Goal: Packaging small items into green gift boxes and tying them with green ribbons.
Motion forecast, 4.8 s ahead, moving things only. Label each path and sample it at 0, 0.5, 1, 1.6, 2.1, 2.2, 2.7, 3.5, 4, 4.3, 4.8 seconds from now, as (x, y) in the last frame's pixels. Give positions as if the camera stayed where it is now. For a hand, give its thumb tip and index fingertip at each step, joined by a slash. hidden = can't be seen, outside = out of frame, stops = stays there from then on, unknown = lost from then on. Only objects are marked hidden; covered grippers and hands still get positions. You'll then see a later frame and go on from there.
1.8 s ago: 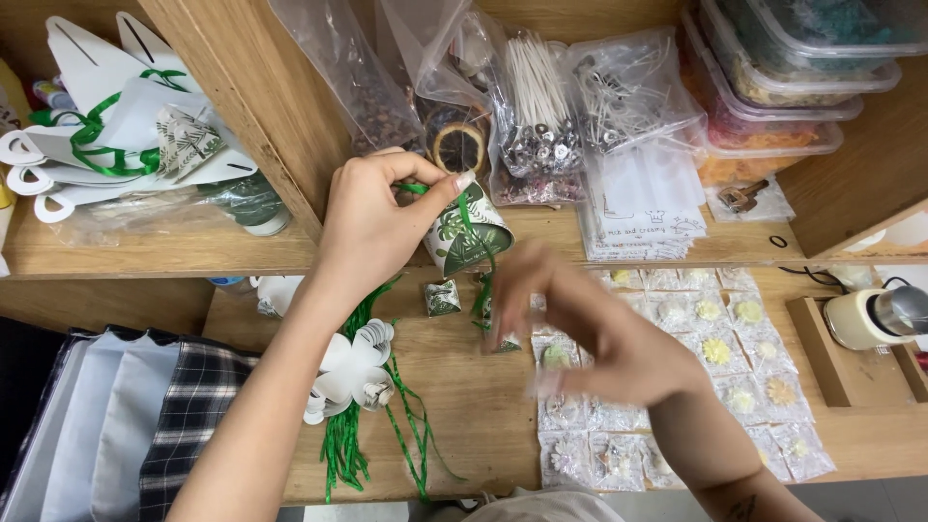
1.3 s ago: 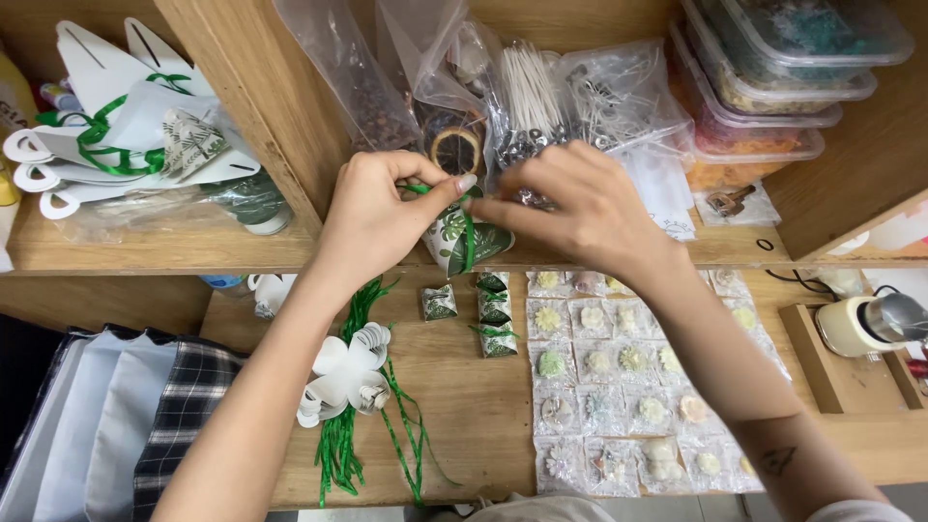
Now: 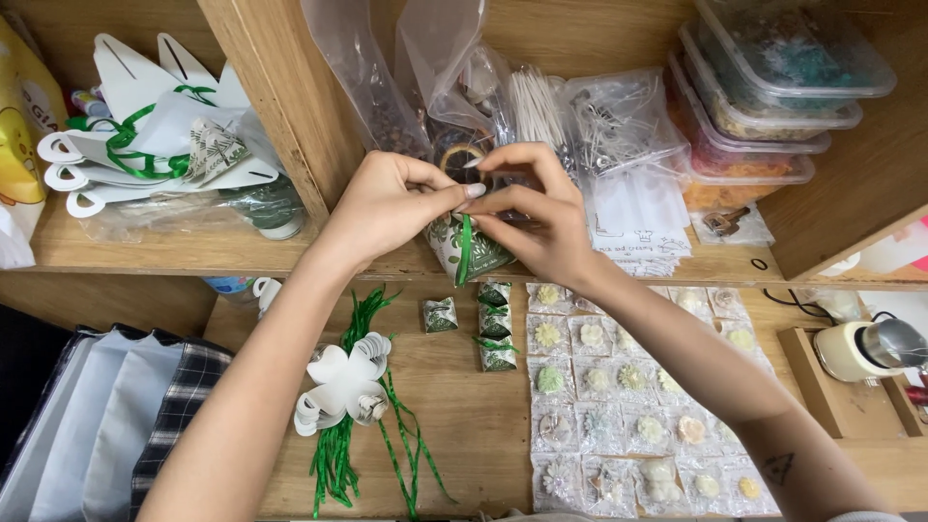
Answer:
green and white leaf-print gift box: (464, 244) (471, 236) (469, 235) (478, 236) (468, 231) (463, 227) (488, 233) (473, 225) (470, 225) (470, 232) (455, 219)
green satin ribbon: (465, 236) (469, 220) (467, 216) (450, 185) (465, 152) (472, 152) (474, 184) (471, 180) (471, 196) (471, 206) (471, 181)
left hand: (467, 192)/(464, 200) (450, 188)/(432, 190) (446, 159)/(445, 205) (422, 152)/(460, 154) (481, 177)/(483, 172) (481, 176)/(481, 173) (495, 174)/(498, 174) (473, 164)/(467, 157) (466, 180)/(493, 155) (472, 184)/(498, 160) (467, 164)/(482, 145)
right hand: (471, 224)/(474, 210) (480, 204)/(476, 187) (477, 206)/(475, 189) (479, 174)/(478, 164) (486, 155)/(481, 144) (489, 154)/(484, 143) (509, 106)/(479, 140) (513, 183)/(509, 177) (486, 237)/(492, 157) (481, 230)/(482, 181) (489, 213)/(478, 184)

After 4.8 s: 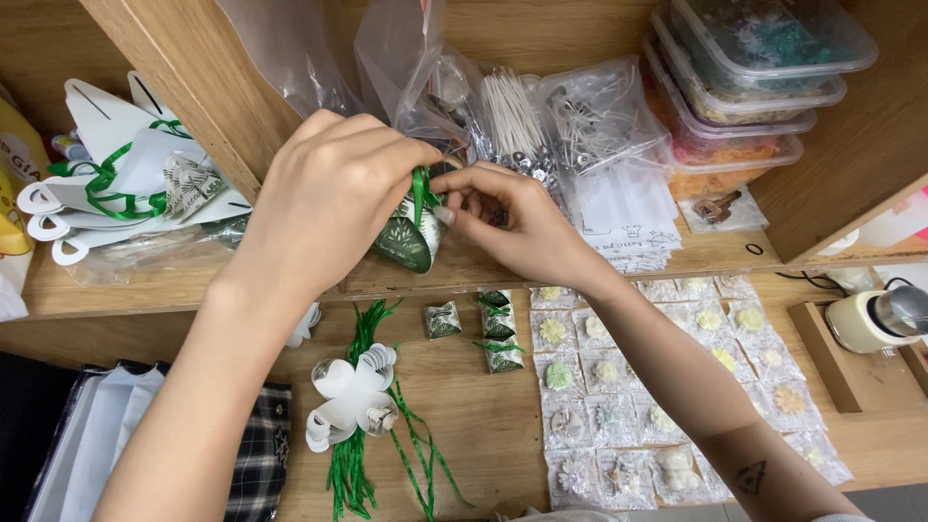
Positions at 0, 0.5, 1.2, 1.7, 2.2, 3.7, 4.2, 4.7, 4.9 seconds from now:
green and white leaf-print gift box: (409, 232) (429, 241) (444, 242) (445, 242) (442, 244) (444, 258) (444, 258) stops
green satin ribbon: (420, 193) (412, 211) (433, 202) (436, 198) (439, 201) (436, 216) (436, 218) (440, 226) (439, 226)
left hand: (409, 177)/(422, 157) (407, 189)/(409, 176) (420, 199)/(426, 183) (407, 198)/(412, 189) (395, 211)/(398, 204) (403, 199)/(405, 209) (396, 204)/(396, 209) (388, 218)/(401, 215) (381, 217)/(404, 215)
right hand: (445, 222)/(432, 194) (440, 200)/(428, 182) (470, 178)/(472, 169) (492, 185)/(504, 188) (507, 185)/(520, 190) (504, 194)/(507, 201) (513, 193)/(516, 199) (511, 192)/(491, 177) (481, 234)/(466, 197)

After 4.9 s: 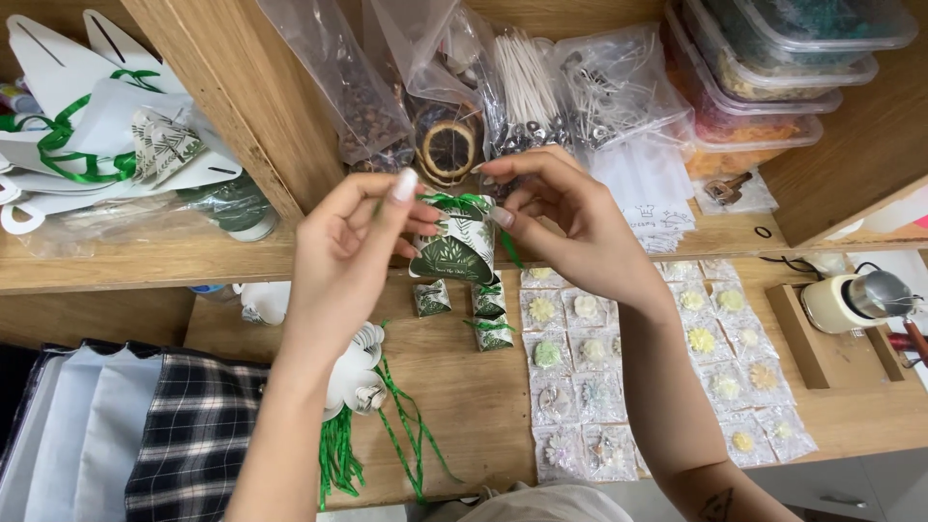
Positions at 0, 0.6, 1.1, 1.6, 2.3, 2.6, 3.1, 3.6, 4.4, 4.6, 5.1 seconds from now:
green and white leaf-print gift box: (454, 241) (451, 244) (453, 247) (449, 245) (438, 252) (443, 252) (441, 249) (441, 243) (441, 248) (442, 253) (451, 261)
green satin ribbon: (458, 203) (456, 204) (453, 209) (453, 213) (440, 213) (430, 220) (433, 207) (438, 202) (434, 209) (440, 192) (447, 209)
left hand: (396, 190)/(419, 189) (411, 212)/(411, 193) (413, 209)/(409, 224) (409, 208)/(415, 235) (409, 188)/(432, 187) (424, 203)/(432, 182) (422, 198)/(390, 196) (417, 200)/(417, 174) (424, 204)/(417, 178) (427, 212)/(421, 181) (453, 227)/(452, 201)
right hand: (503, 214)/(488, 172) (508, 217)/(487, 194) (505, 221)/(492, 209) (487, 218)/(487, 224) (490, 216)/(484, 204) (485, 205)/(471, 179) (480, 193)/(470, 172) (467, 178)/(459, 164) (454, 186)/(446, 165) (462, 191)/(454, 166) (471, 206)/(455, 181)

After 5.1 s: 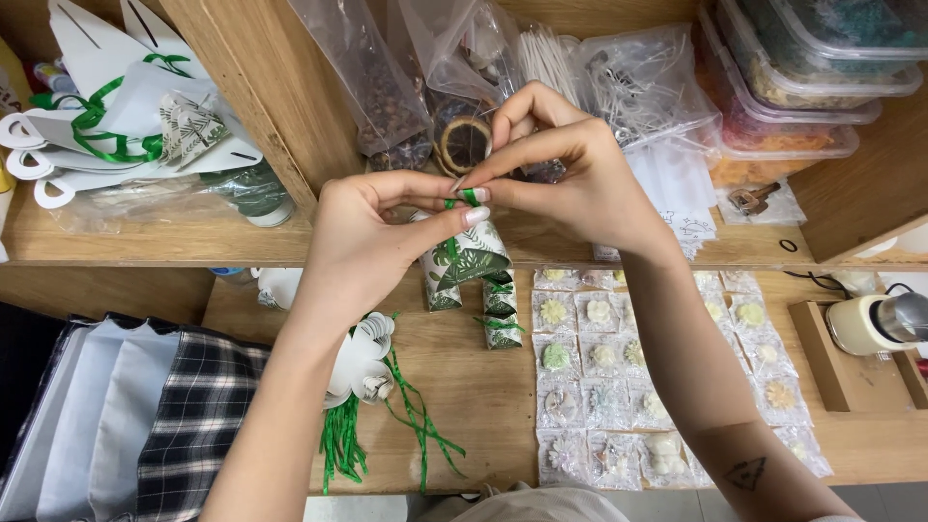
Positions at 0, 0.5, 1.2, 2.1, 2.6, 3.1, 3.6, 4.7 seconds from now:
green and white leaf-print gift box: (464, 251) (468, 257) (460, 252) (468, 260) (472, 266) (473, 266) (474, 277) (481, 273)
green satin ribbon: (463, 199) (468, 202) (481, 200) (470, 201) (468, 202) (470, 215) (463, 233) (486, 223)
left hand: (467, 217)/(467, 191) (475, 221)/(478, 201) (458, 202)/(469, 182) (477, 224)/(480, 202) (470, 227)/(474, 213) (464, 228)/(468, 214) (452, 248)/(461, 229) (479, 240)/(482, 225)
right hand: (486, 197)/(472, 171) (487, 204)/(469, 180) (510, 190)/(501, 177) (494, 205)/(476, 187) (486, 199)/(471, 193) (492, 206)/(460, 176) (508, 229)/(487, 214) (514, 218)/(494, 207)

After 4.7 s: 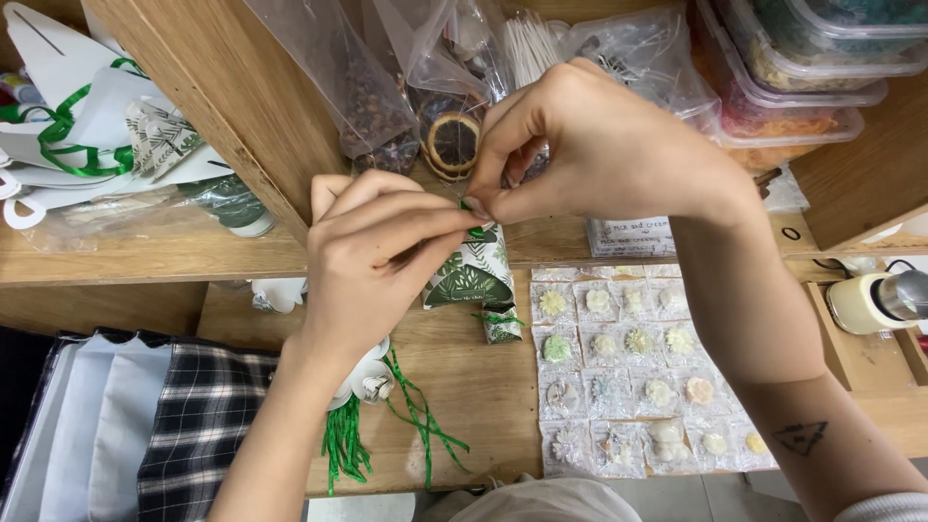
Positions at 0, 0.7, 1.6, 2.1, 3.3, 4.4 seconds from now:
green and white leaf-print gift box: (468, 270) (455, 252) (459, 245) stops
green satin ribbon: (473, 218) (431, 188) (435, 189) (440, 183) (446, 190) (436, 201)
left hand: (466, 235)/(468, 220) (435, 190)/(408, 177) (432, 195)/(422, 186) (429, 197)/(422, 188) (423, 201)/(425, 180) (426, 215)/(427, 189)
right hand: (501, 212)/(480, 201) (474, 183)/(472, 163) (477, 179)/(462, 165) (466, 197)/(457, 176) (489, 254)/(459, 191) (454, 219)/(438, 181)

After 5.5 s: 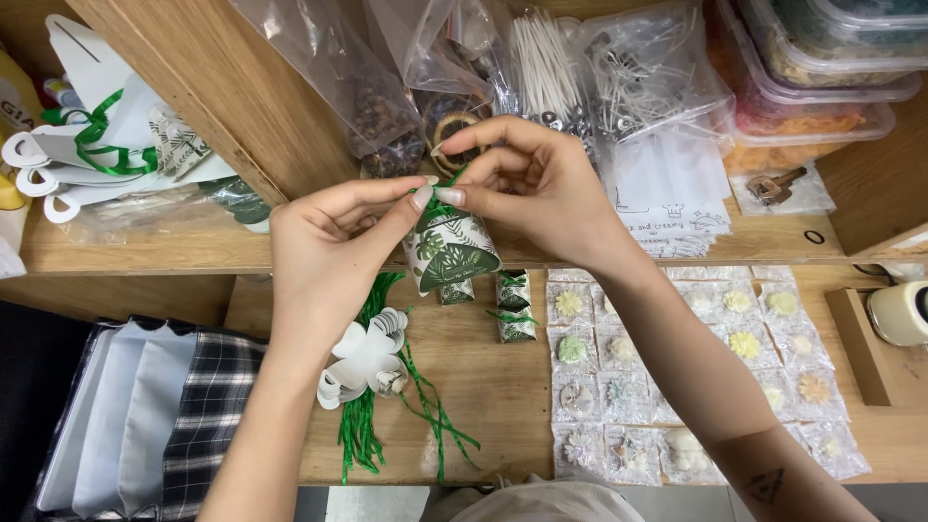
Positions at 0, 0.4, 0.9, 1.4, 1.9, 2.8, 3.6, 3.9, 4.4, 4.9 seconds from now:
left hand: (418, 202)/(424, 179) (424, 213)/(426, 190) (429, 219)/(429, 185) (420, 210)/(417, 180) (420, 218)/(410, 177) (419, 215)/(406, 177) (403, 207)/(396, 184) (406, 210)/(399, 190) stops
right hand: (456, 198)/(446, 150) (457, 207)/(448, 151) (462, 203)/(458, 139) (446, 223)/(439, 144) (429, 231)/(422, 161) (429, 227)/(431, 166) (449, 192)/(427, 179) (446, 200)/(423, 186) stops

